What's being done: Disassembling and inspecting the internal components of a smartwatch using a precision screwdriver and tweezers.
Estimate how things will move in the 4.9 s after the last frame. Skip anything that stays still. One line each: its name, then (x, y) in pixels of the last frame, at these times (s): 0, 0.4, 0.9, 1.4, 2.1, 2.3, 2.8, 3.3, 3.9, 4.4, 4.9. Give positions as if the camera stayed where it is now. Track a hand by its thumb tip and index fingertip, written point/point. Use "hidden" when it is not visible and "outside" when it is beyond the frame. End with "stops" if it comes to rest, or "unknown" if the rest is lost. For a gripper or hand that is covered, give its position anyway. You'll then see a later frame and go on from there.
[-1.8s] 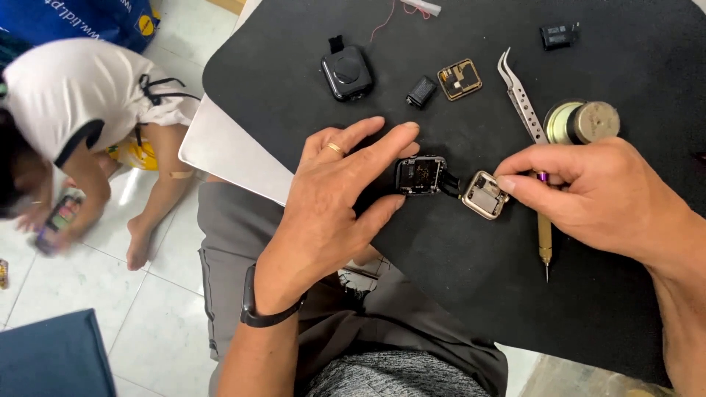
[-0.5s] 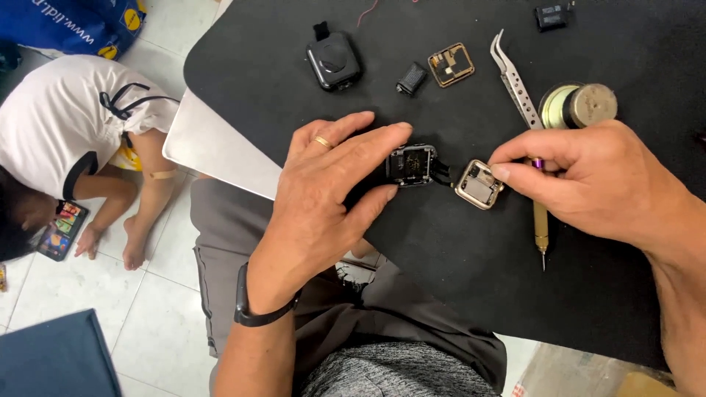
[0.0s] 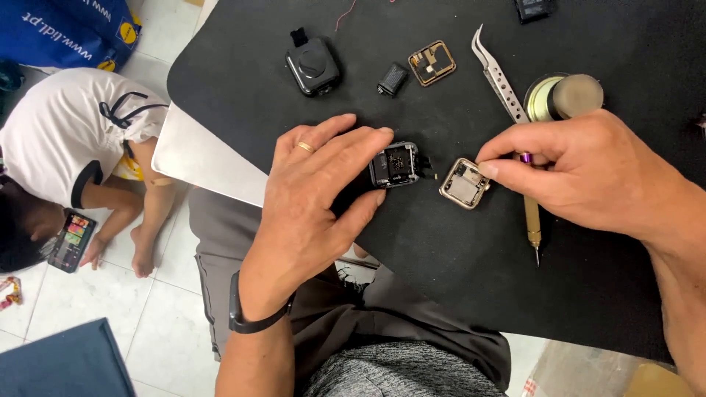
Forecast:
brass precision screwdriver: (531, 203) (562, 219) (510, 196) (496, 160) (490, 162) (482, 164) (472, 164) (484, 167) (474, 159) (468, 167) (468, 169)
left hand: (378, 187)/(385, 135) (404, 185)/(378, 129) (405, 187)/(389, 142) stops
right hand: (491, 170)/(484, 171) (554, 179)/(546, 156) (485, 200)/(480, 203) (490, 140)/(493, 183) (460, 157)/(469, 169) (434, 164)/(464, 168) (455, 161)/(439, 163) (462, 150)/(459, 149) (449, 150)/(452, 156) (444, 171)/(429, 171) (444, 168)/(434, 160)

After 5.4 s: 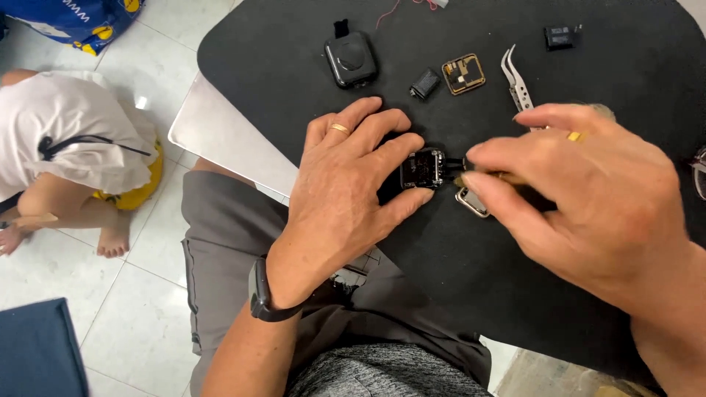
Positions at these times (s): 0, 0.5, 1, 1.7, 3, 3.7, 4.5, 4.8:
brass precision screwdriver: (514, 174) (514, 169) (514, 173) (515, 173) (590, 184) (590, 193) stops
left hand: (429, 190)/(418, 143) (429, 191)/(417, 144) (429, 191)/(415, 146) (427, 189)/(416, 145) (434, 187)/(423, 150) (437, 186)/(423, 150) (442, 185)/(421, 147) (443, 185)/(422, 146)
right hand: (472, 157)/(489, 159) (467, 163)/(489, 166) (466, 165)/(495, 170) (471, 161)/(498, 167) (575, 162)/(611, 120) (570, 176)/(581, 142) (576, 175)/(582, 150) (576, 172)/(585, 148)

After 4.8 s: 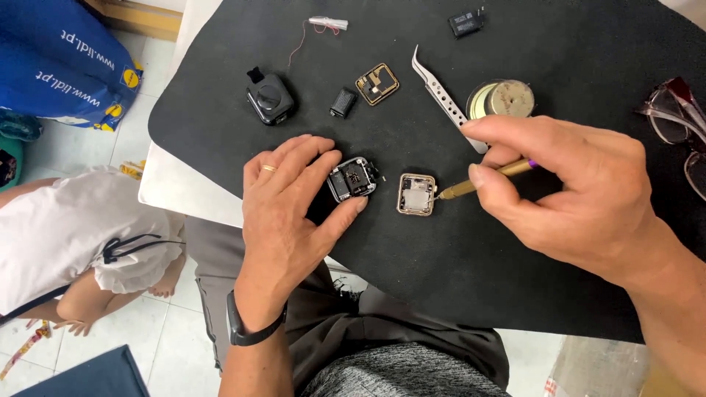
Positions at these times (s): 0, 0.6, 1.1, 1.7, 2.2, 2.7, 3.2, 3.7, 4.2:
black opened smartwatch body: (351, 180) (355, 161) stops
gold opened smartwatch case: (416, 194) (413, 192) (414, 184) (415, 184) (416, 184) (416, 184) (414, 184) (413, 184) (406, 180)
brass precision screwdriver: (501, 173) (500, 164) (503, 150) (506, 147) (505, 146) (501, 156) (479, 175) (473, 175) (461, 176)
left hand: (366, 193)/(340, 161) (397, 204)/(392, 187) (411, 202)/(394, 173) (425, 202)/(399, 166) (424, 202)/(397, 169) (424, 203)/(396, 168) (423, 204)/(397, 166) (421, 203)/(394, 165) (422, 194)/(395, 168)
right hand: (484, 154)/(476, 132) (486, 138)/(490, 118) (497, 126)/(498, 95) (502, 118)/(501, 91) (499, 120)/(500, 93) (487, 132)/(491, 106) (453, 162)/(463, 152) (448, 162)/(451, 156) (421, 175)/(405, 174)

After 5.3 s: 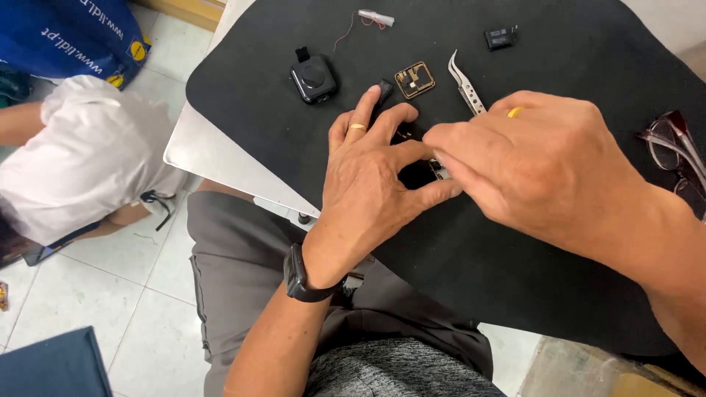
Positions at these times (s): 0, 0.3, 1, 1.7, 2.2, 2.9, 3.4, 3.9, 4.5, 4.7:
black opened smartwatch body: (404, 138) (404, 138) (404, 138) (404, 138) (404, 138) (397, 164) (401, 169) (404, 175) (403, 179) (403, 182)
gold opened smartwatch case: (440, 170) (442, 167) (443, 167) (446, 168) (457, 176) stops
brass precision screwdriver: (491, 132) (495, 132) (493, 131) (496, 133) (566, 105) (561, 105) (570, 97) (569, 95) (572, 95) (576, 93)
left hand: (462, 182)/(440, 158) (460, 182)/(435, 159) (463, 179)/(434, 158) (463, 180)/(437, 156) (439, 205)/(423, 137) (400, 187)/(385, 152) (392, 188)/(388, 155) (381, 188)/(391, 158) (381, 188)/(389, 164) (379, 187)/(391, 167)
right hand: (453, 130)/(451, 149) (463, 133)/(437, 135) (444, 137)/(437, 131) (456, 137)/(441, 127) (574, 83)/(589, 53) (591, 79)/(592, 48) stops

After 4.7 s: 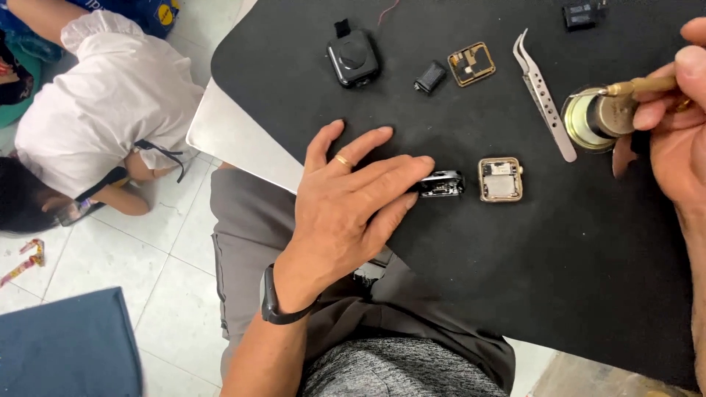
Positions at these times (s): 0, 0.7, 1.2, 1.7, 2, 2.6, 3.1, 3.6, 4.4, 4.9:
black opened smartwatch body: (439, 184) (435, 179) (438, 187) (431, 190) (433, 187) (433, 186) (417, 204) (412, 202) stops
brass precision screwdriver: (653, 84) (649, 85) (630, 175) (502, 179) (502, 175) (499, 174) (485, 176) (469, 173) (459, 178) (474, 179)
left hand: (409, 185)/(425, 164) (406, 185)/(426, 164) (427, 176)/(436, 169) (414, 175)/(428, 157) (414, 175)/(429, 155) (418, 174)/(430, 156) (418, 177)/(431, 160) (416, 174)/(425, 176) stops
right hand: (683, 63)/(677, 29) (685, 57)/(681, 34) (641, 146)/(675, 109) (470, 162)/(461, 161) (475, 153)/(468, 156) (472, 154)/(466, 154) (435, 175)/(417, 168) (454, 183)/(410, 164) (447, 189)/(419, 183) (445, 193)/(401, 202)

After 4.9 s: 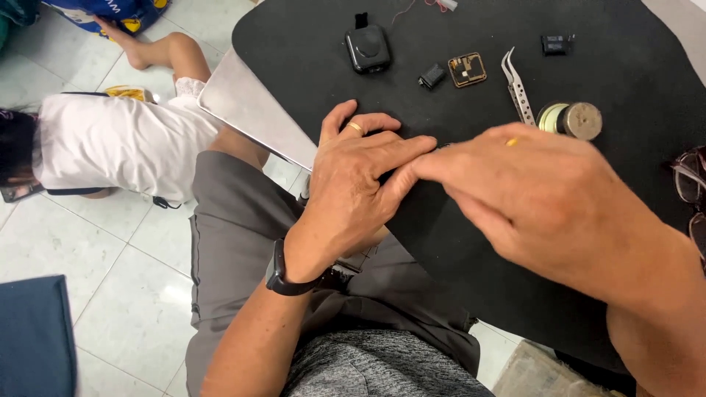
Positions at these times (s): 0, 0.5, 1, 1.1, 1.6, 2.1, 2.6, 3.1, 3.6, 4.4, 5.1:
brass precision screwdriver: (480, 158) (479, 158) (479, 159) (479, 159) hidden hidden hidden hidden hidden (474, 176) (481, 176)
left hand: (419, 159)/(433, 144) (423, 157)/(433, 144) (425, 158)/(436, 148) (422, 162)/(431, 145) (423, 159)/(432, 146) (420, 158)/(432, 147) (423, 159)/(433, 149) (421, 156)/(433, 149) (421, 160)/(432, 146) (420, 157)/(426, 161) (422, 157)/(436, 147)
right hand: (451, 171)/(414, 175) (456, 164)/(420, 149) (448, 163)/(421, 145) (454, 175)/(408, 180) (459, 171)/(411, 176) (455, 162)/(418, 155) (443, 154)/(429, 144) (443, 161)/(425, 154) (454, 168)/(415, 168) (440, 160)/(420, 146) (444, 154)/(436, 144)

